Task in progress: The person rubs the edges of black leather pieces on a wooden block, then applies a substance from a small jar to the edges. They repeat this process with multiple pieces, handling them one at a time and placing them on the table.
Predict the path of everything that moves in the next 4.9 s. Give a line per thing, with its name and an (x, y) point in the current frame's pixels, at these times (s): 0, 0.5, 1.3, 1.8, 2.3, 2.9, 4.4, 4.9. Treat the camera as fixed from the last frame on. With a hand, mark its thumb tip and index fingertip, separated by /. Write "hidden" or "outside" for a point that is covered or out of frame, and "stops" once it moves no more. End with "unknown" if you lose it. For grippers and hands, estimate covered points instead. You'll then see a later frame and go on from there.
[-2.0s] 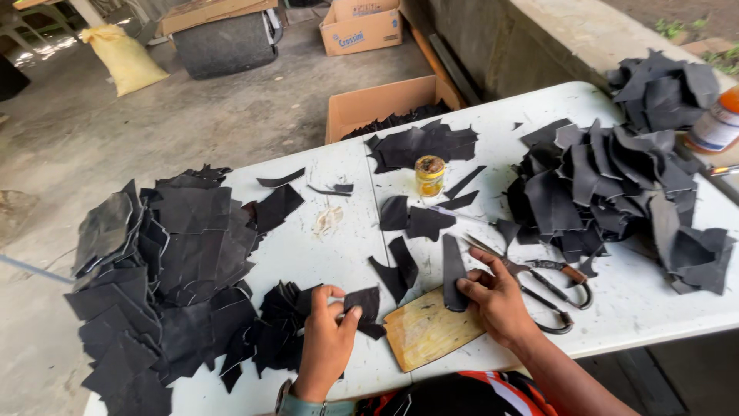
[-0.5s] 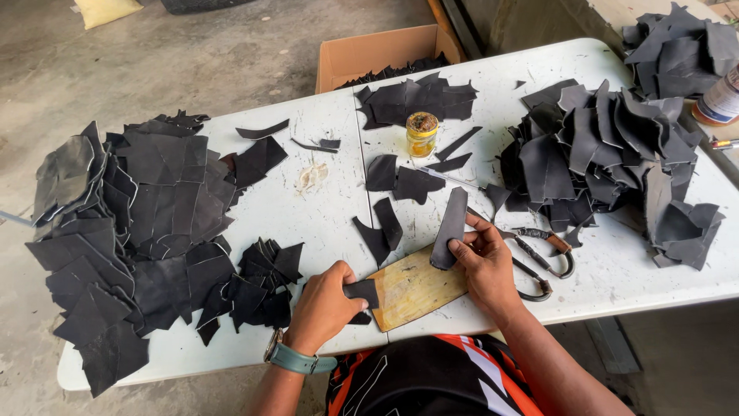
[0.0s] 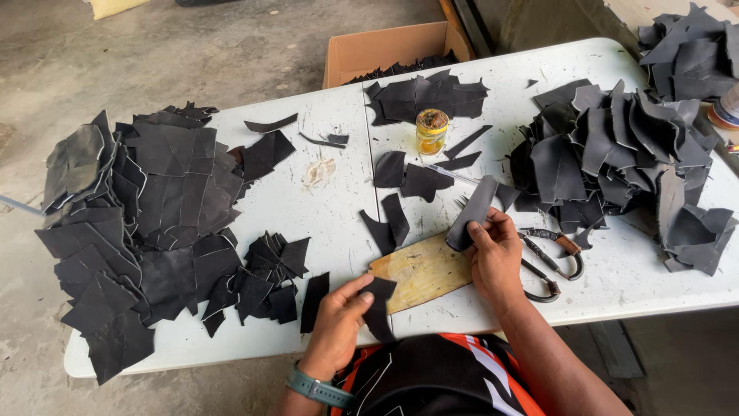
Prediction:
long rounded black leather piece: (472, 214) (470, 216) (471, 218) (463, 220) (423, 268) (416, 272) (410, 269) (423, 256)
tapered black leather piece: (379, 304) (379, 283) (384, 280) (389, 287) (381, 281) stops
left hand: (372, 296)/(374, 277) (383, 276)/(366, 249) (377, 274)/(375, 248) (378, 274)/(388, 261) (389, 287)/(388, 273) (390, 297)/(387, 273) stops
right hand: (474, 223)/(482, 210) (471, 227)/(480, 213) (470, 230)/(480, 215) (464, 234)/(481, 217) (431, 272)/(431, 258) (433, 322)/(415, 284) (415, 309)/(416, 251) (422, 283)/(424, 223)

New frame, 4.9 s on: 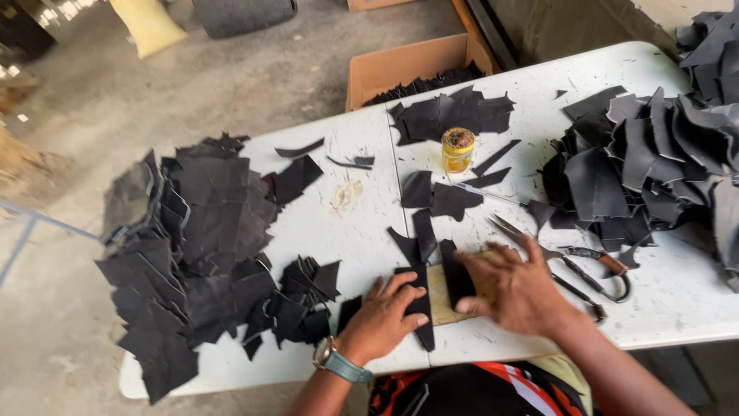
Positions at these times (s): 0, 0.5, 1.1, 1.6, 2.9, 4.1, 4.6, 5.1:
long rounded black leather piece: (456, 275) (458, 266) (495, 242) (495, 242) (495, 242) (470, 276) (462, 285) (461, 288)
tapered black leather piece: (417, 303) (419, 303) (426, 301) (418, 287) (412, 281) (418, 300) stops
thin glue brush: (487, 194) (487, 194) (505, 191) (519, 189) (501, 181) stops
right hand: (457, 305)/(456, 241) (445, 328)/(431, 269) (457, 215)/(447, 185) (448, 208)/(444, 185) (512, 224)/(514, 213) (485, 301)/(487, 271) (475, 307)/(473, 281) (485, 336)/(477, 268)

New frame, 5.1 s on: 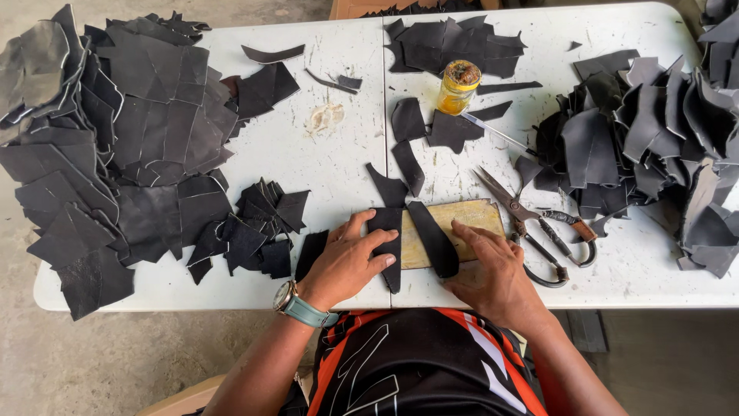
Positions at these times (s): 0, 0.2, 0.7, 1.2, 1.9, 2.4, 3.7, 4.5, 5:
long rounded black leather piece: (434, 239) (423, 242) (422, 241) (418, 244) (417, 244) (416, 246) (415, 264) (459, 259) (459, 272)
tapered black leather piece: (388, 245) (386, 246) (387, 247) (388, 246) (389, 246) (389, 245) (389, 254) (429, 249) (429, 261)
left hand: (393, 261)/(392, 236) (392, 261)/(392, 235) (392, 262)/(393, 236) (392, 261)/(393, 235) (393, 262)/(393, 235) (393, 261)/(394, 236) (386, 229)/(379, 216) (437, 250)/(435, 224) (440, 261)/(437, 238)
right hand: (449, 289)/(455, 221) (442, 291)/(447, 230) (432, 290)/(444, 232) (430, 296)/(440, 237) (428, 296)/(438, 238) (417, 296)/(431, 232) (427, 249)/(435, 208) (458, 254)/(459, 242) (461, 264)/(456, 251)

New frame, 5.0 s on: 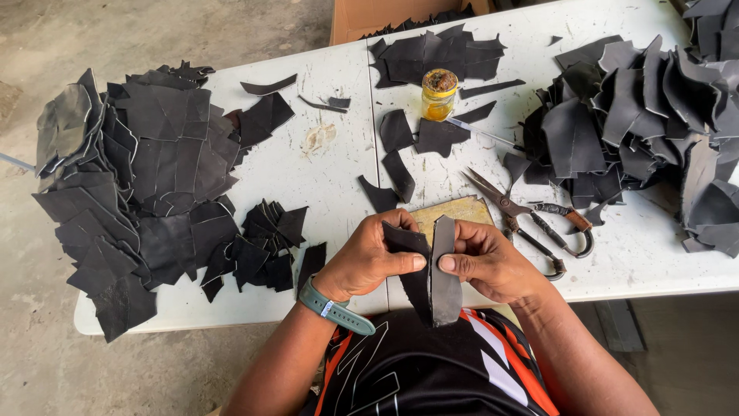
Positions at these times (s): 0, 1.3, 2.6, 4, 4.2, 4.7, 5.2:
long rounded black leather piece: (445, 270) (445, 260) (445, 267) (452, 224) (445, 222) stops
tapered black leather piece: (412, 261) (411, 250) (423, 259) (402, 212) stops
left hand: (422, 261)/(418, 240) (423, 227)/(425, 213) (432, 229)/(429, 224) (413, 228)/(421, 215) (417, 226)/(421, 205) (421, 227)/(417, 207) (424, 229)/(423, 209)
right hand: (445, 263)/(440, 251) (450, 229)/(452, 229) (445, 233)/(446, 227) (456, 224)/(444, 217) (447, 224)/(442, 219) (443, 228)/(448, 230) (440, 224)/(444, 223)

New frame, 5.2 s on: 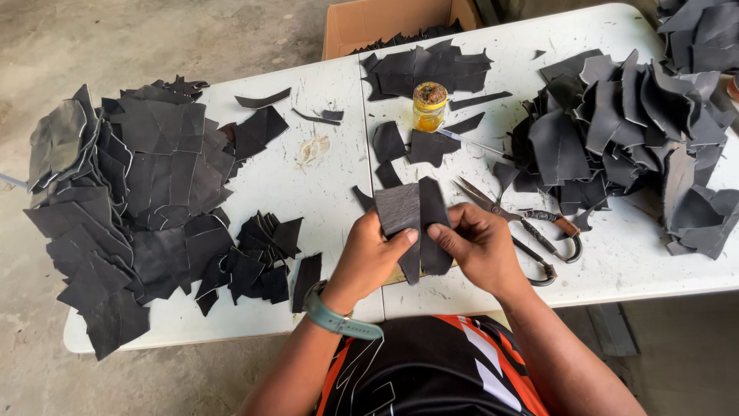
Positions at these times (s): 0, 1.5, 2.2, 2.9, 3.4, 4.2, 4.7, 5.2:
long rounded black leather piece: (434, 225) (424, 200) (417, 199) (418, 205) (434, 199) (437, 230) (422, 230) (424, 231)
tapered black leather piece: (400, 220) (388, 204) (384, 202) (377, 209) (398, 199) (412, 227) (399, 229) (402, 229)
left hand: (416, 234)/(415, 215) (404, 248)/(412, 230) (402, 243)/(392, 240) (399, 255)/(404, 227) (413, 244)/(413, 230) (424, 242)/(411, 193) (414, 266)/(408, 224) (413, 266)/(405, 224)
right hand: (432, 229)/(436, 229) (439, 246)/(431, 231) (422, 245)/(427, 243) (424, 255)/(418, 241) (433, 246)/(432, 234) (446, 272)/(449, 236) (428, 245)/(424, 244) (426, 250)/(424, 249)

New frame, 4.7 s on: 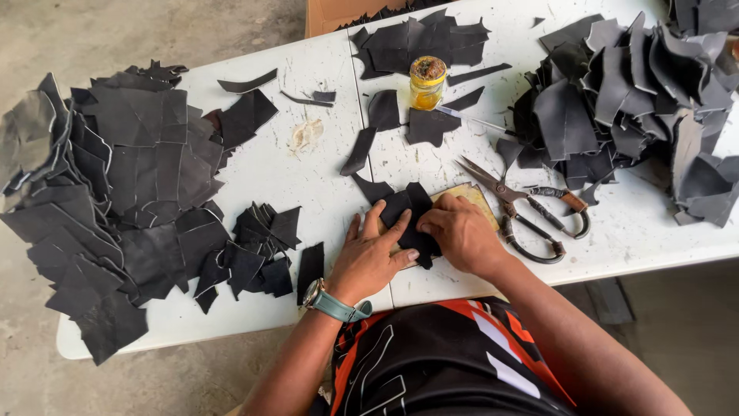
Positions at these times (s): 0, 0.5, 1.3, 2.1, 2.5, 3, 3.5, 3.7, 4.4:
long rounded black leather piece: (424, 220) (426, 221) (441, 260) (433, 246) (432, 239) (426, 242) (427, 225) (417, 224) (409, 222)
tapered black leather piece: (400, 220) (403, 220) (414, 247) (411, 247) (412, 244) (409, 243) (406, 231) (400, 230) (396, 229)
flat wooden block: (454, 213) (454, 213) (441, 221) (442, 221) (443, 222) (435, 220) (433, 210) stops
left hand: (418, 257)/(408, 215) (416, 257)/(406, 215) (419, 272)/(417, 239) (419, 272)/(413, 229) (417, 271)/(411, 228) (419, 272)/(409, 231) (413, 265)/(408, 228) (415, 268)/(408, 234) (411, 266)/(405, 242)
right hand: (431, 235)/(427, 234) (429, 240)/(427, 239) (428, 226)/(426, 227) (423, 243)/(422, 220) (423, 259)/(426, 225) (425, 248)/(429, 212) (414, 260)/(422, 218) (415, 248)/(421, 214) (404, 241)/(412, 208)

